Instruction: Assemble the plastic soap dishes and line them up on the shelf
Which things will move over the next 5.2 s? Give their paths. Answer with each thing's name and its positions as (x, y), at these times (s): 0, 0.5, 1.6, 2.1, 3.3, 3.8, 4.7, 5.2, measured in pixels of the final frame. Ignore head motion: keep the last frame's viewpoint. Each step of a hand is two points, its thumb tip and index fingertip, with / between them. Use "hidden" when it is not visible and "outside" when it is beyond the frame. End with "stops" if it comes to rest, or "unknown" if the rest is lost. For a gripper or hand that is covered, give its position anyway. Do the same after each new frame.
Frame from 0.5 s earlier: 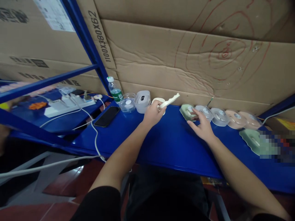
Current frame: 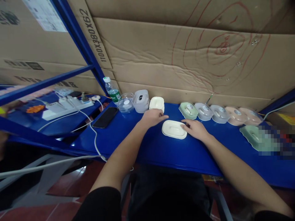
lavender slotted soap dish tray: (141, 98) (143, 97) (177, 126) (175, 125) hidden (174, 126) (176, 129) (176, 128)
clear soap dish lid: (126, 101) (126, 101) (126, 101) (126, 101) (128, 101) (126, 90) (176, 125) (176, 124)
left hand: (166, 116)/(161, 116) (144, 105)/(142, 101) (170, 120)/(167, 125) (168, 120)/(164, 123) (131, 107)/(130, 106) (129, 91)/(125, 91) (170, 115)/(165, 121) (172, 117)/(170, 118)
right hand: (182, 125)/(180, 122) (181, 125)/(181, 121) (180, 139)/(179, 116) (178, 138)/(178, 115) unknown

